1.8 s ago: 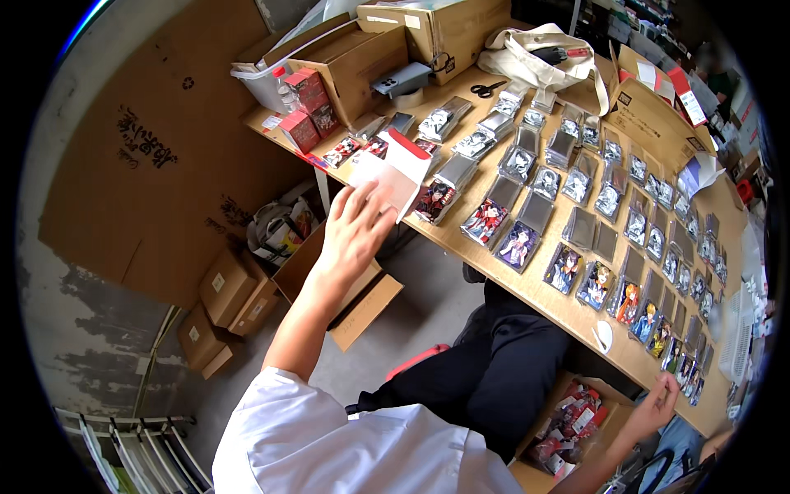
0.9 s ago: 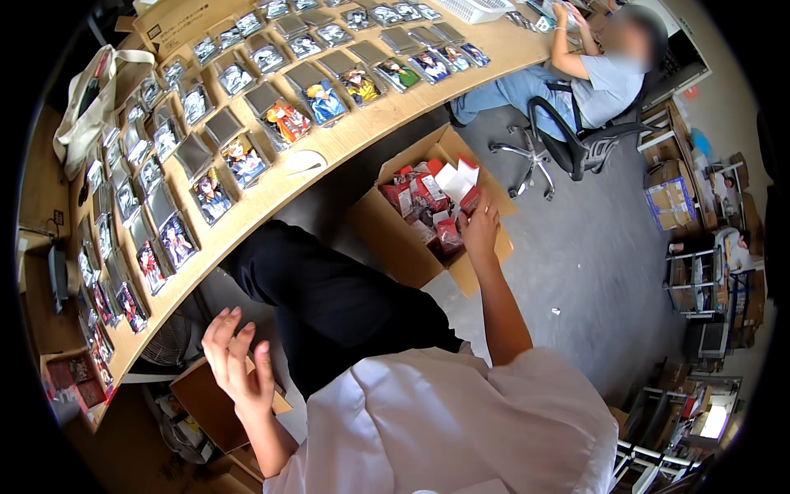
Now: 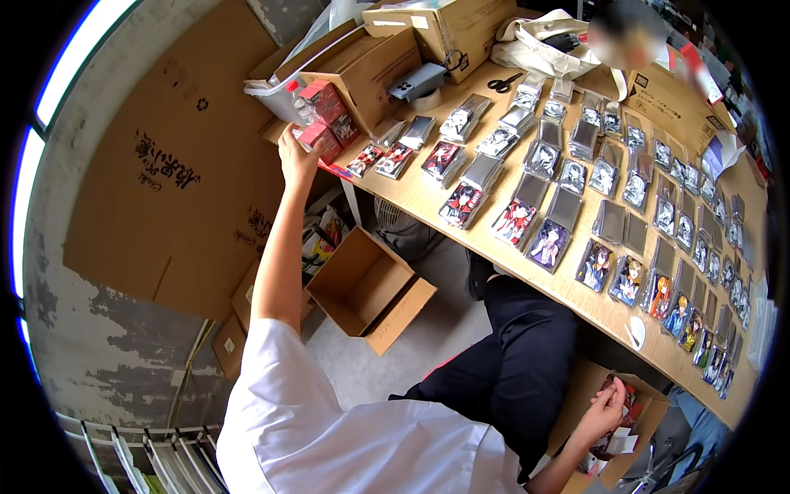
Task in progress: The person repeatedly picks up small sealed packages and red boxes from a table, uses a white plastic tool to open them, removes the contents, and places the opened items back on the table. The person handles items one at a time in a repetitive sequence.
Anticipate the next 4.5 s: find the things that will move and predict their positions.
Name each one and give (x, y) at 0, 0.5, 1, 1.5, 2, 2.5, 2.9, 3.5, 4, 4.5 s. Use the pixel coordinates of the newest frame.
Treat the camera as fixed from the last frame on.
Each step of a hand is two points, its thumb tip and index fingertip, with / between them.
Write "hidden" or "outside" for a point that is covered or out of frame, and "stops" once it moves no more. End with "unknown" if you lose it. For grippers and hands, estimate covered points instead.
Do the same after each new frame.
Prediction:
red printed box of card packets: (318, 141) (300, 141) (461, 287) (576, 340) (579, 335) (577, 341) (575, 359) (571, 354) (571, 359) (570, 362)
white plastic letter opener: (634, 332) (634, 332) (634, 332) (621, 374) (600, 388) (602, 396) (606, 382) (587, 409) (597, 401) (586, 406)
left hand: (318, 140)/(294, 124) (306, 143)/(287, 134) (439, 264)/(459, 254) (562, 308)/(596, 315) (575, 320)/(580, 283) (579, 327)/(583, 290) (582, 364)/(589, 318) (578, 344)/(583, 309) (580, 347)/(585, 319) (581, 351)/(589, 323)
right hand: (613, 388)/(615, 379) (609, 400)/(613, 390) (629, 340)/(644, 334) (612, 384)/(631, 360) (587, 395)/(604, 375) (591, 400)/(602, 382) (594, 383)/(605, 369) (580, 403)/(582, 396) (590, 396)/(593, 387) (578, 401)/(580, 393)

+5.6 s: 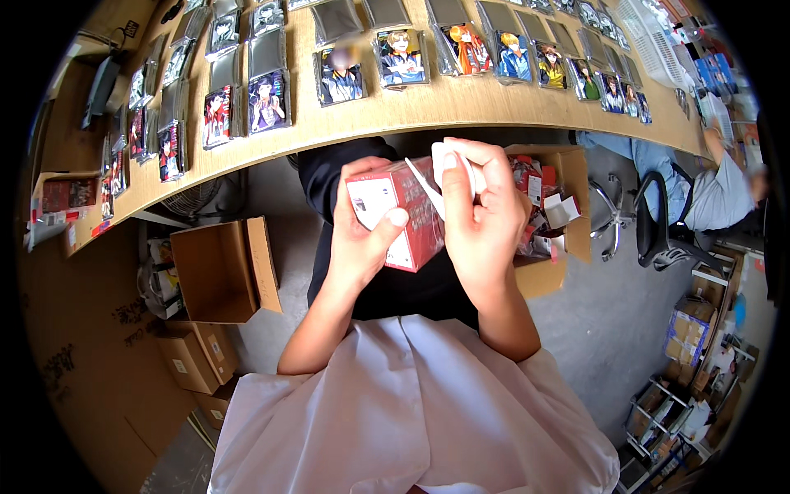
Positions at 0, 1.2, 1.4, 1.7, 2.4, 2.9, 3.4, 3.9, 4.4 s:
red printed box of card packets: (401, 214) (399, 253) (363, 224) (359, 207) (362, 195) (363, 223) (309, 194) (335, 180) (386, 208)
white plastic letter opener: (449, 175) (540, 131) (488, 122) (476, 97) stops
clear plastic wrap: hidden hidden hidden hidden (399, 183) (421, 181) (382, 224) (335, 300) (350, 214)
left hand: (409, 210)/(380, 163) (404, 283)/(394, 201) (326, 227)/(352, 152) (318, 205)/(339, 147) (399, 220)/(338, 154) (379, 274)/(313, 181) (304, 223)/(250, 182) (337, 184)/(290, 150) (345, 184)/(356, 149)
right hand: (448, 159)/(453, 145) (555, 108)/(549, 91) (493, 107)/(489, 100) (476, 108)/(486, 85) (402, 180)/(409, 163) (437, 155)/(434, 168) (402, 239)/(403, 248) (355, 389)/(346, 377) (394, 244)/(422, 158)

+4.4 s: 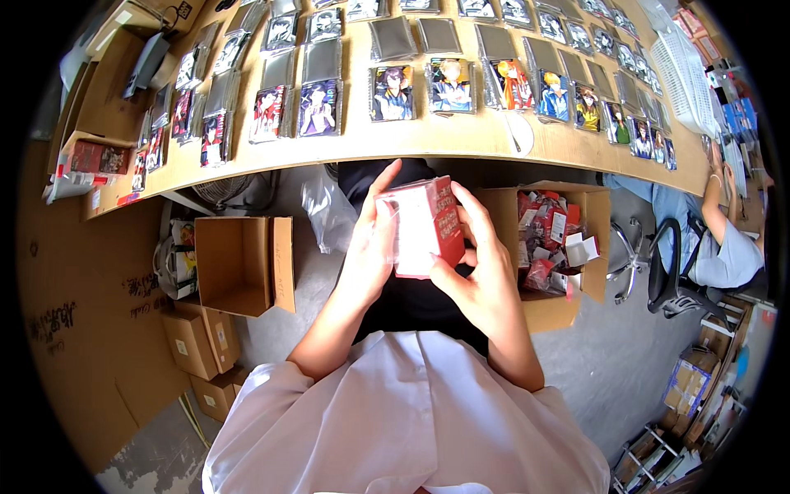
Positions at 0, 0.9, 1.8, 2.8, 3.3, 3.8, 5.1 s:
red printed box of card packets: (422, 227) (458, 231) (429, 257) (414, 234) (434, 236) (427, 234) (415, 289)
clear plastic wrap: (388, 228) (388, 197) (455, 199) (525, 231) hidden hidden hidden
left hand: (388, 200)/(399, 167) (331, 161)/(342, 170) (431, 302)/(430, 250) (447, 272)/(411, 193) (432, 254)/(421, 175) (417, 295)/(408, 186) (413, 324)/(441, 263)
right hand: (425, 263)/(461, 185) (477, 258)/(507, 193) (440, 320)/(465, 233) (526, 231)/(526, 232) (449, 267)/(461, 193) (435, 261)/(437, 210) (438, 306)/(433, 283)

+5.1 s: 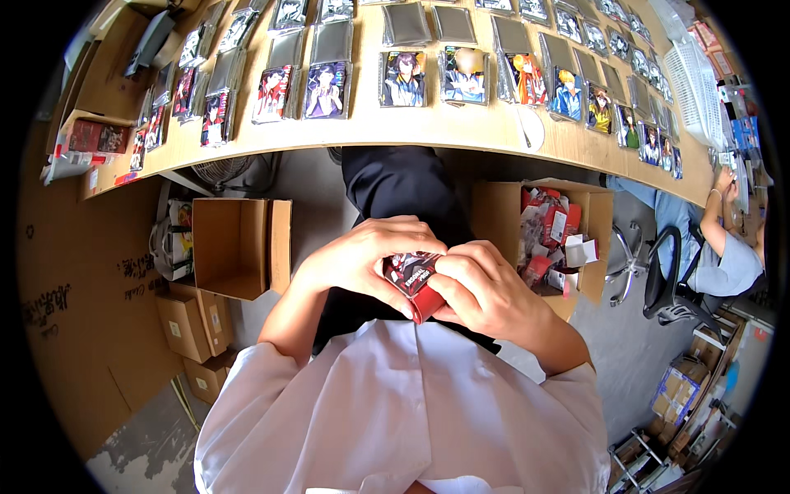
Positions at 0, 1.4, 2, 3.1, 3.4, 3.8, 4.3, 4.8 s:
red printed box of card packets: (417, 282) (430, 226) (424, 221) (428, 230) (448, 233) (423, 233) (421, 242) (434, 252)
left hand: (413, 317)/(445, 257) (435, 276)/(412, 178) (442, 259)/(374, 149) (430, 281)/(371, 168) (428, 302)/(402, 170) (387, 279)/(398, 196) (387, 221)/(382, 214) (439, 291)/(432, 219)
right hand: (439, 300)/(437, 276) (498, 250)/(510, 224) (484, 204)/(490, 178) (461, 249)/(487, 244) (486, 232)/(510, 229) (475, 242)/(491, 247) (451, 277)/(462, 285) (471, 283)/(461, 269)

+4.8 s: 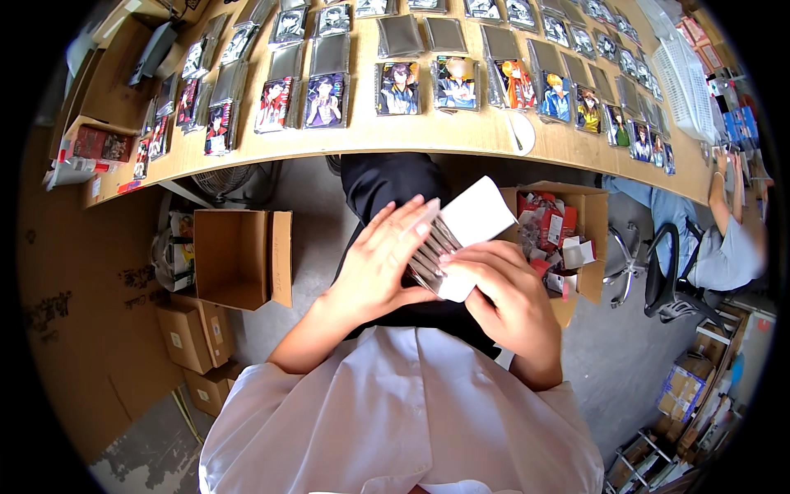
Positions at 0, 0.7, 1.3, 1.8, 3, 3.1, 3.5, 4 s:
red printed box of card packets: (432, 249) (451, 244) (429, 244) (145, 211) (172, 137) stops
white plastic letter opener: (521, 133) (521, 133) (521, 133) (521, 133) (521, 133) (521, 133) (520, 131) (479, 192)
silver foil packet with white label: hidden hidden hidden (469, 232) (407, 225) (410, 219) (421, 205) (395, 153)
left hand: (439, 291)/(430, 217) (447, 270)/(463, 230) (421, 272)/(430, 234) (161, 204)/(110, 236) (419, 227)/(411, 205) (418, 212)/(413, 205) (417, 192)/(421, 177) (381, 151)/(388, 135)
right hand: (469, 280)/(459, 266) (456, 280)/(460, 255) (455, 266)/(459, 259) (509, 238)/(496, 221) (443, 214)/(442, 215) (479, 180)/(474, 185) (524, 141)/(532, 139) (482, 194)/(479, 185)

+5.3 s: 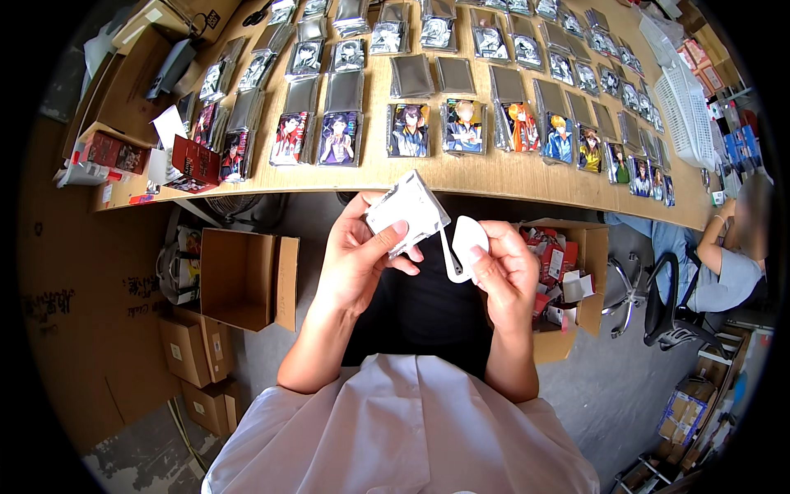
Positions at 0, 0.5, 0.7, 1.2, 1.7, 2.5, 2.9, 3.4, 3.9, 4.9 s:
white plastic letter opener: (467, 246) (448, 243) (467, 242) (471, 238) (497, 174) (511, 176) stops
silver foil packet with white label: (406, 215) (399, 211) (407, 218) (418, 229) (442, 278) (416, 222) (420, 236) (417, 251) (424, 252) (392, 234)
left hand: (401, 220)/(398, 198) (397, 225)/(388, 191) (402, 231)/(395, 198) (415, 242)/(410, 211) (434, 282)/(437, 255) (414, 236)/(407, 207) (417, 250)/(415, 217) (413, 258)/(414, 218) (389, 245)/(378, 256) (361, 200)/(357, 193)
right hand: (470, 248)/(468, 229) (458, 246)/(461, 237) (472, 238)/(468, 227) (477, 234)/(475, 225) (506, 177)/(499, 167) (464, 215)/(474, 196) (459, 226)/(455, 218) (452, 252)/(449, 244) (460, 245)/(457, 236) (430, 283)/(437, 279)

